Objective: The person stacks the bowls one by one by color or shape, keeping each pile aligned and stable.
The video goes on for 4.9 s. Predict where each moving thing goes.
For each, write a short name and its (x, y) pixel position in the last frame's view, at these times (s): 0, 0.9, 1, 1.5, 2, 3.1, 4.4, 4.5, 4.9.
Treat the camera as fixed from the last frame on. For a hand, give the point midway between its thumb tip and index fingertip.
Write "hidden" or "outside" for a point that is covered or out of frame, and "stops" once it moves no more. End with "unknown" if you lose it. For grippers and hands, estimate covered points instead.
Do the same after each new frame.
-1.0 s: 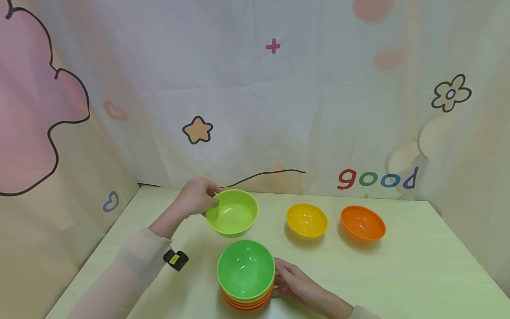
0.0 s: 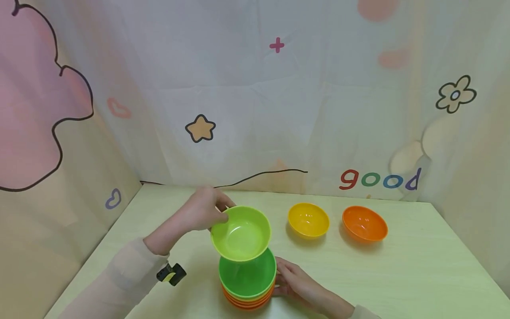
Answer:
light green plastic bowl: (241, 233) (248, 261) (248, 262) (248, 264) stops
left hand: (234, 212) (242, 234) stops

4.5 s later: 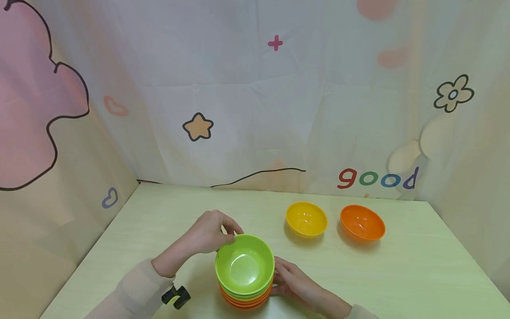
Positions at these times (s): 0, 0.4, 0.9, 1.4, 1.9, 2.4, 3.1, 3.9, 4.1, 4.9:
left hand: (240, 232) (240, 233) (238, 228) (229, 231) (228, 241) (228, 248) (230, 253) stops
right hand: (266, 253) (266, 254) (266, 253) (266, 253) (266, 253) (266, 253) (266, 253) (266, 253) (267, 253) (273, 240)

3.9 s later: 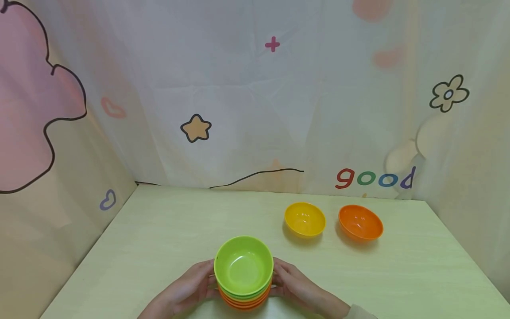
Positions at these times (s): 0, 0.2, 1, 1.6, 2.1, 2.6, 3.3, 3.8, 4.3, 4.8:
right hand: (265, 254) (265, 253) (272, 241) (280, 226) (291, 211) (301, 201) (312, 199) (315, 207) (316, 210) (316, 212)

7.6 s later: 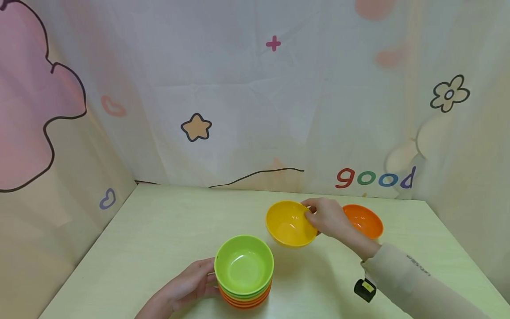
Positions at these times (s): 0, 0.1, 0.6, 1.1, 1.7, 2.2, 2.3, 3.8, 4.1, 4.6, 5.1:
yellow plastic bowl: (292, 223) (290, 223) (285, 225) (272, 229) (253, 245) (245, 254) (244, 256) (245, 260) stops
right hand: (300, 208) (300, 208) (294, 205) (281, 209) (264, 220) (255, 227) (255, 227) (258, 231) stops

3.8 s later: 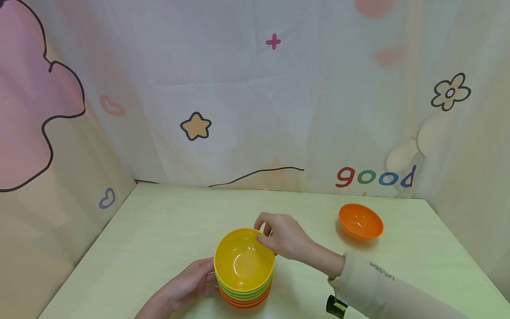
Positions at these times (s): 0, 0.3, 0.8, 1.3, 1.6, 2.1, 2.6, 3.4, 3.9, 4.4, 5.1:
right hand: (258, 231) (258, 232) (257, 234) (257, 234) (257, 233) (261, 223) (272, 216) (310, 199) (335, 196) (357, 201) (365, 211)

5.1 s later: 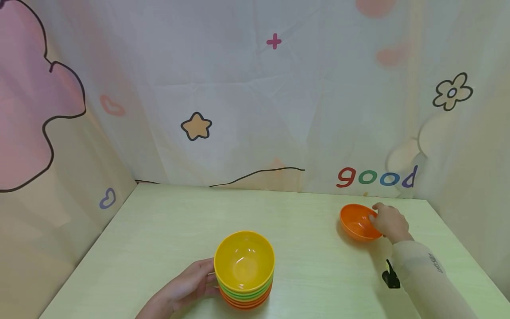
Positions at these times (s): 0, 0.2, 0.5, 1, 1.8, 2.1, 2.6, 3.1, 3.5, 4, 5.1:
orange plastic bowl: (362, 222) (362, 223) (361, 222) (361, 222) (361, 223) (361, 223) (359, 222) (352, 223) (342, 224) (327, 224) (296, 220)
right hand: (366, 211) (367, 214) (367, 215) (368, 215) (370, 217) (370, 217) (370, 216) (361, 215) (350, 214) (332, 212) (301, 202)

